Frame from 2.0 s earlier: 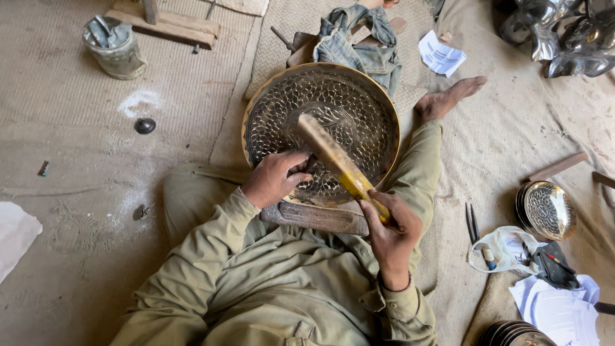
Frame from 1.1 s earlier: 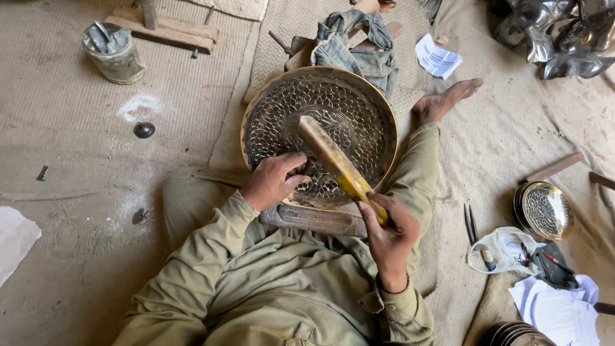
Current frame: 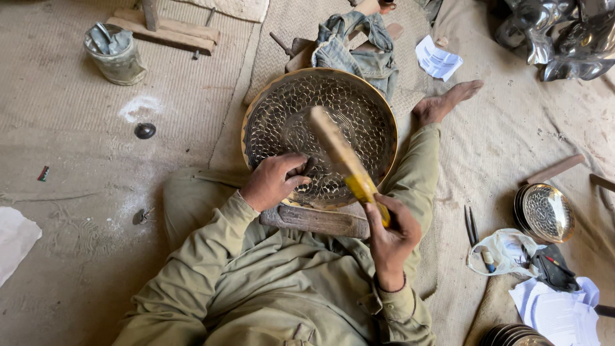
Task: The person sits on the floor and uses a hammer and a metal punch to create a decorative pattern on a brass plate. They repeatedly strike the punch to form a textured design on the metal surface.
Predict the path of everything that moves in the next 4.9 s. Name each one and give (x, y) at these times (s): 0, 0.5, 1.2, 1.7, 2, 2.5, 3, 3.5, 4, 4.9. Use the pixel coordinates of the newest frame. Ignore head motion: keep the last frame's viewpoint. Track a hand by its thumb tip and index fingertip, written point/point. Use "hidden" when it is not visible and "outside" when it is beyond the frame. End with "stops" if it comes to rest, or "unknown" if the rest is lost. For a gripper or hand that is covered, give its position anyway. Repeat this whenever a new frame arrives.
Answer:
wooden mallet stick with yellow handle: (349, 164) (346, 163) (349, 166) (347, 166) (334, 172) (340, 169) (339, 171) (380, 161) (392, 140) (357, 165)
small metal punch: (308, 166) (308, 164) (304, 164) (306, 167) (305, 168) (305, 167) (306, 170) (275, 160) (309, 163) (322, 163)
left hand: (309, 182)/(308, 162) (308, 181)/(308, 163) (307, 180)/(308, 159) (308, 180)/(308, 161) (307, 178)/(305, 165) (307, 179)/(306, 161) (306, 181)/(305, 167) (286, 168)/(281, 156) (315, 175)/(313, 161) (328, 173)/(329, 157)
right hand: (371, 202)/(380, 193) (364, 203)/(373, 195) (371, 209)/(381, 201) (368, 205)/(379, 197) (355, 210)/(364, 200) (359, 207)/(369, 199) (357, 211)/(367, 203) (364, 194)/(381, 186) (379, 177)/(397, 172) (387, 199)/(386, 177)

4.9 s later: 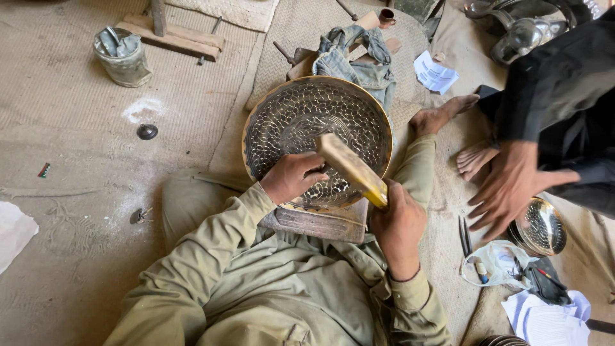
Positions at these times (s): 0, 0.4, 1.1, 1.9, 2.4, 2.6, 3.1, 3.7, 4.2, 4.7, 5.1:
right hand: (384, 205)/(384, 184) (381, 203)/(382, 186) (381, 204)/(382, 188) (375, 204)/(380, 189) (380, 204)/(384, 192) stops

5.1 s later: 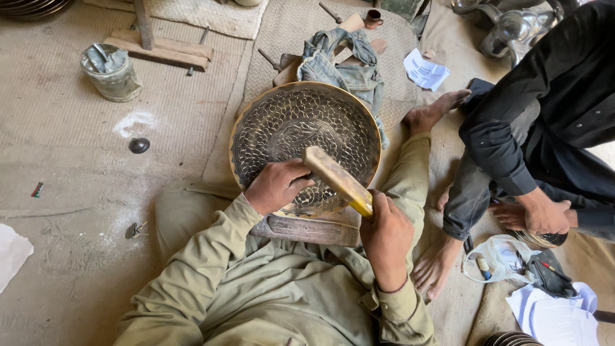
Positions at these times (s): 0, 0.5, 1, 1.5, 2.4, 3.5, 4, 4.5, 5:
wooden mallet stick with yellow handle: (342, 183) (344, 185) (361, 188) (344, 186) (331, 181) (328, 182) (329, 183) (336, 179) (335, 179)
left hand: (313, 182)/(313, 171) (312, 182)/(314, 170) (307, 179)/(306, 168) (309, 181)/(305, 166) (307, 179)/(305, 162) (305, 181)/(303, 170) stops
right hand: (372, 213)/(371, 195) (370, 215)/(372, 195) (356, 230)/(374, 207) (353, 227)/(369, 208) (347, 221)/(359, 205) (343, 222)/(355, 207) (345, 221)/(358, 207) (348, 216)/(366, 204) (348, 218)/(365, 208)

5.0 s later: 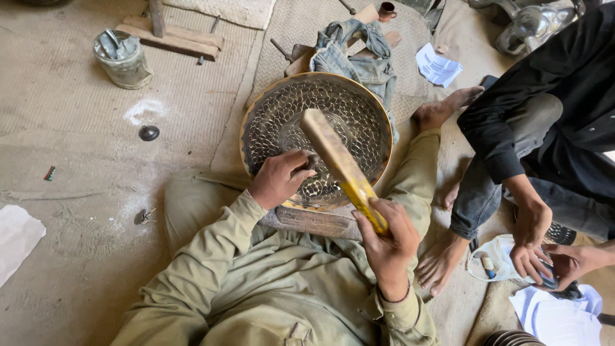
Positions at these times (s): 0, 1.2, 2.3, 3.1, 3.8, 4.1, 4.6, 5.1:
wooden mallet stick with yellow handle: (345, 172) (336, 177) (337, 176) (385, 157) (560, 240) (491, 177) (446, 202) (497, 258)
small metal punch: (311, 161) (308, 166) (309, 166) (273, 174) (215, 168) (231, 169) stops
left hand: (314, 173)/(311, 160) (314, 174)/(311, 161) (313, 175)/(308, 164) (281, 183)/(281, 171) (227, 169)/(222, 160) (244, 173)/(242, 164) (245, 173)/(241, 164) (238, 174)/(236, 165)
right hand: (357, 212)/(374, 202) (349, 215)/(362, 202) (351, 211)/(367, 201) (371, 189)/(385, 183) (507, 268)/(523, 283) (466, 217)/(482, 218) (446, 223)/(457, 221) (463, 281)/(474, 280)

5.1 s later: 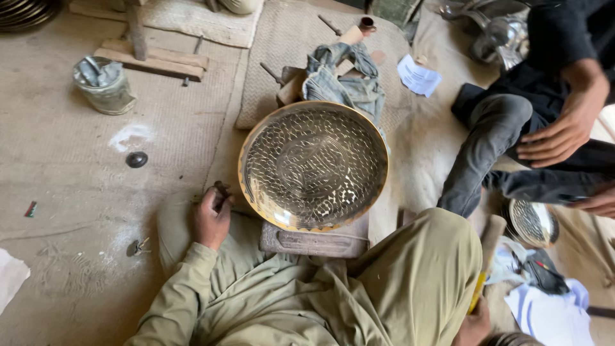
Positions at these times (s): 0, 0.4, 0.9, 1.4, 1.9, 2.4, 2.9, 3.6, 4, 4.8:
wooden mallet stick with yellow handle: (485, 262) (465, 246) (396, 209) (368, 209) (357, 207) (351, 206) (352, 203) (348, 202) (354, 201) (356, 201)
small metal punch: (219, 194) (200, 197) (307, 189) (316, 188) stops
left hand: (230, 197)/(228, 187) (217, 199)/(210, 191) (315, 201)/(310, 188) (321, 202)/(317, 184) (319, 201)/(316, 187) (321, 200)/(318, 185) (321, 200)/(316, 186) (321, 199)/(317, 184) stops
right hand: (455, 287)/(465, 286) (429, 267)/(434, 268) (398, 257)/(413, 238) (385, 254)/(398, 238) (370, 246)/(383, 233) (369, 245)/(381, 233) (367, 243)/(381, 234) stops

